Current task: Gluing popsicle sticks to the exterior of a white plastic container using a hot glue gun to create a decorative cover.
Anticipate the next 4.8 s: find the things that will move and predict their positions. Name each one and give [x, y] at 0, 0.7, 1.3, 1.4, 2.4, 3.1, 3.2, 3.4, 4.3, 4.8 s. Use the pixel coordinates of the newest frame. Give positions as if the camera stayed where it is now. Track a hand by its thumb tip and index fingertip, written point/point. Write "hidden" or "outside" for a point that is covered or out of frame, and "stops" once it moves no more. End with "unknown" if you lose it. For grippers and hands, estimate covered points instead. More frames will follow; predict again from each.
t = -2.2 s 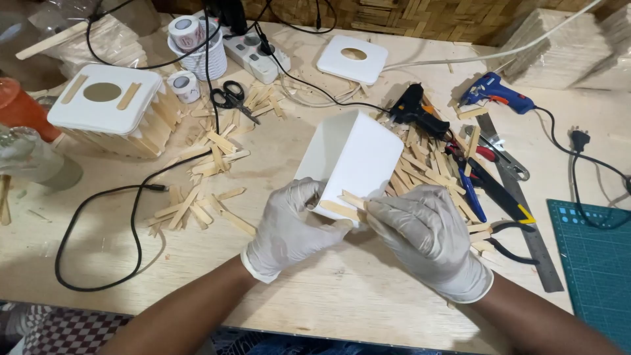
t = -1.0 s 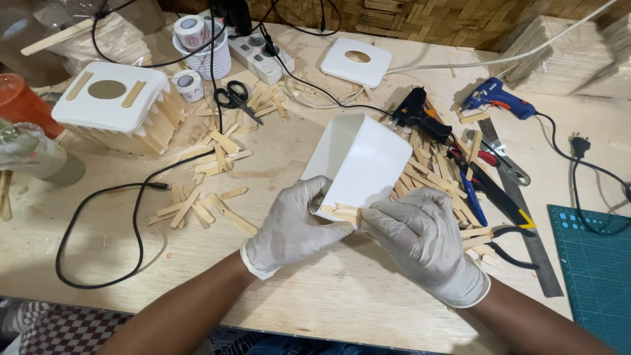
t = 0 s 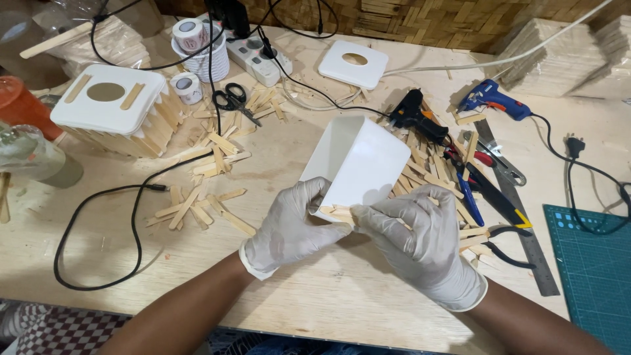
white plastic container: [355, 170] [355, 170] [354, 169] [355, 169] [360, 171] [362, 173] [362, 173] [362, 174] [357, 175] [324, 143]
notched popsicle stick: [345, 210] [347, 208] [346, 208] [346, 208] [344, 207] [346, 209] [345, 209] [345, 209] [342, 206] [319, 181]
left hand: [351, 229]/[338, 212] [354, 230]/[337, 213] [355, 227]/[336, 211] [356, 226]/[337, 212] [348, 232]/[349, 200] [348, 230]/[350, 204] [346, 228]/[348, 207] [347, 230]/[351, 201] [340, 225]/[339, 209] [313, 193]/[309, 175]
right hand: [357, 218]/[361, 211] [358, 209]/[360, 212] [361, 213]/[357, 212] [358, 214]/[355, 209] [354, 200]/[344, 197] [357, 202]/[346, 206] [360, 205]/[347, 208] [359, 205]/[346, 209] [351, 218]/[344, 205] [426, 185]/[419, 178]

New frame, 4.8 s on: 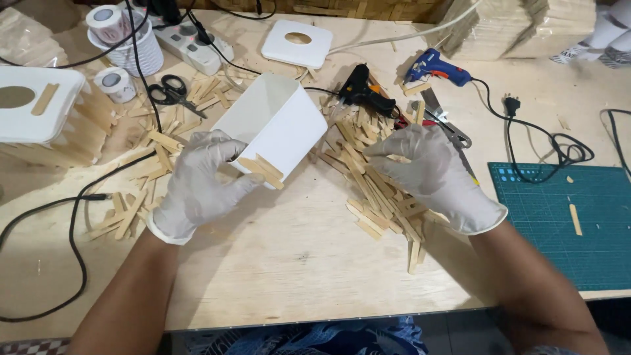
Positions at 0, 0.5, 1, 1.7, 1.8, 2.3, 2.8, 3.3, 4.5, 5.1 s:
white plastic container: [270, 126] [273, 139] [274, 141] [275, 144] [274, 144] [267, 143] stops
notched popsicle stick: [269, 167] [286, 192] stops
pointed popsicle stick: hidden hidden hidden hidden hidden hidden [366, 206] [358, 203] [336, 205] [335, 199]
black hot glue gun: [363, 91] [363, 91] [363, 91] [363, 91] [363, 91] [363, 91] [363, 91] [363, 91] [357, 86] [387, 74]
left hand: [264, 180]/[258, 161] [275, 206]/[270, 190] [276, 212]/[275, 188] [266, 208]/[271, 189] [266, 207]/[271, 186] [247, 161]/[242, 135] [335, 258]/[327, 252] [355, 225]/[351, 208] [333, 212]/[337, 204] [329, 208]/[337, 209]
right hand: [375, 157]/[369, 151] [362, 214]/[364, 200] [359, 214]/[353, 198] [370, 218]/[364, 200] [371, 218]/[363, 198] [375, 207]/[367, 197] [371, 214]/[372, 203] [356, 213]/[357, 199] [349, 108]/[387, 87] [394, 113]/[406, 75]

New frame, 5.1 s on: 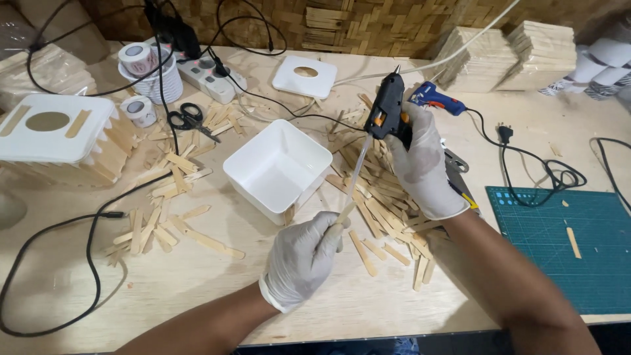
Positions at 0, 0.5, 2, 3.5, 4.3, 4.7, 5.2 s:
pointed popsicle stick: [342, 218] [312, 201] [313, 169] [315, 170] [314, 169] [311, 169] [300, 183]
black hot glue gun: [387, 106] [385, 125] [372, 182] [373, 180] [370, 180] [365, 180] [411, 79]
left hand: [336, 226]/[344, 228] [307, 214]/[322, 199] [307, 197]/[315, 203] [313, 202]/[321, 200] [312, 198]/[320, 197] [311, 196]/[318, 204] [298, 204]/[307, 199]
right hand: [394, 140]/[405, 107] [390, 155]/[384, 131] [380, 193]/[377, 190] [378, 192]/[376, 190] [368, 198]/[368, 195] [364, 196]/[366, 188] [419, 105]/[411, 114]

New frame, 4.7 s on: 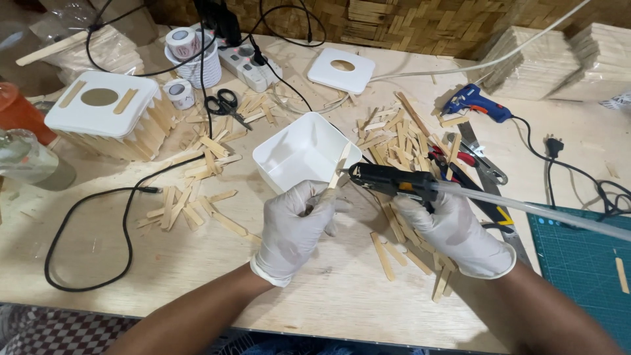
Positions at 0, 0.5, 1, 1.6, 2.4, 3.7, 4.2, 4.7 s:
white plastic container: [305, 154] [305, 154] [305, 154] [305, 154] [305, 154] [305, 154] [311, 155] [358, 170]
notched popsicle stick: hidden hidden hidden hidden hidden [330, 210] [320, 203] [360, 211]
pointed popsicle stick: [339, 167] [327, 179] [354, 237] [354, 236] [385, 177] [400, 191] [388, 191] [397, 205]
black hot glue gun: [393, 182] [452, 82] [410, 93] [401, 86] [409, 93] stops
left hand: [337, 193]/[343, 202] [323, 200]/[333, 196] [347, 244]/[354, 226] [344, 241]/[362, 241] [374, 198]/[377, 214] [331, 234]/[324, 161] [316, 214]/[311, 197] [366, 231]/[355, 199]
right hand: [391, 199]/[393, 191] [461, 110]/[451, 118] [415, 103]/[425, 104] [408, 100]/[418, 79] [391, 203]/[388, 188] [398, 204]/[397, 203] [380, 209]/[382, 204] [398, 218]/[411, 206]

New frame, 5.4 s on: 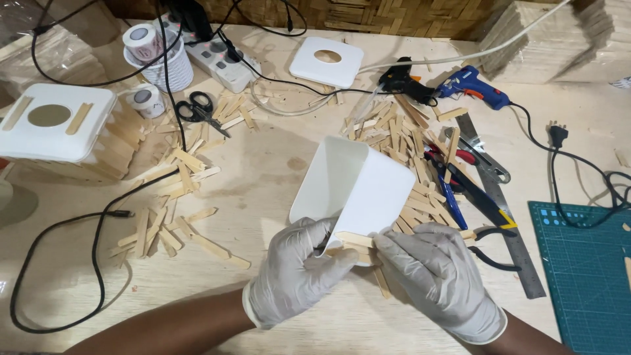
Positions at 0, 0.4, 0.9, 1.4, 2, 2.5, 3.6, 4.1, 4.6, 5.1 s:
left hand: [351, 254]/[354, 214] [367, 265]/[353, 215] [339, 246]/[355, 215] [336, 244]/[356, 217] [334, 231]/[347, 216] [333, 231]/[345, 215] [333, 230]/[345, 209] [334, 231]/[347, 227] [345, 260]/[353, 219] [349, 264]/[360, 230]
right hand: [377, 253]/[379, 238] [379, 249]/[379, 237] [382, 249]/[380, 235] [379, 249]/[377, 235] [382, 247]/[370, 240] [382, 252]/[366, 246] [380, 247]/[367, 240] [376, 249]/[366, 238] [385, 251]/[372, 231] [370, 246]/[364, 243]

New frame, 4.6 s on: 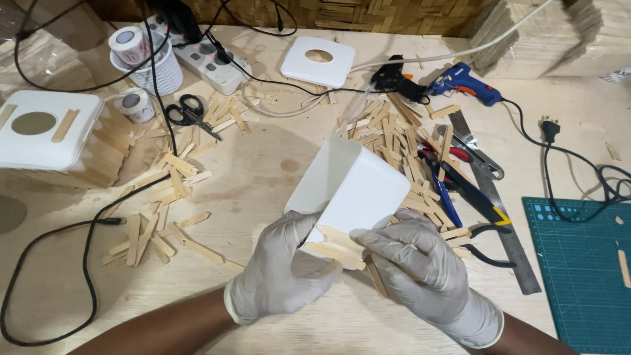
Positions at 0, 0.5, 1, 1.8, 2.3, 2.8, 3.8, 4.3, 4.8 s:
white plastic container: [347, 195] [349, 198] [349, 200] [286, 152] [265, 173] [288, 190] [282, 206] stops
notched popsicle stick: [342, 248] [345, 259] [344, 259] [302, 213] [295, 223] hidden hidden hidden hidden
pointed popsicle stick: [340, 238] [343, 247] [342, 247] [304, 206] [298, 217] hidden hidden hidden hidden
left hand: [338, 263]/[345, 221] [341, 266]/[352, 232] [342, 267]/[351, 241] [295, 221]/[295, 184] [242, 200]/[249, 205] [304, 254]/[315, 220] outside [101, 252]/[96, 235] [173, 151]/[166, 156]
right hand: [377, 252]/[364, 233] [364, 247]/[356, 244] [363, 249]/[354, 246] [414, 191]/[414, 181] [379, 246]/[391, 249] [408, 198]/[413, 191] unknown

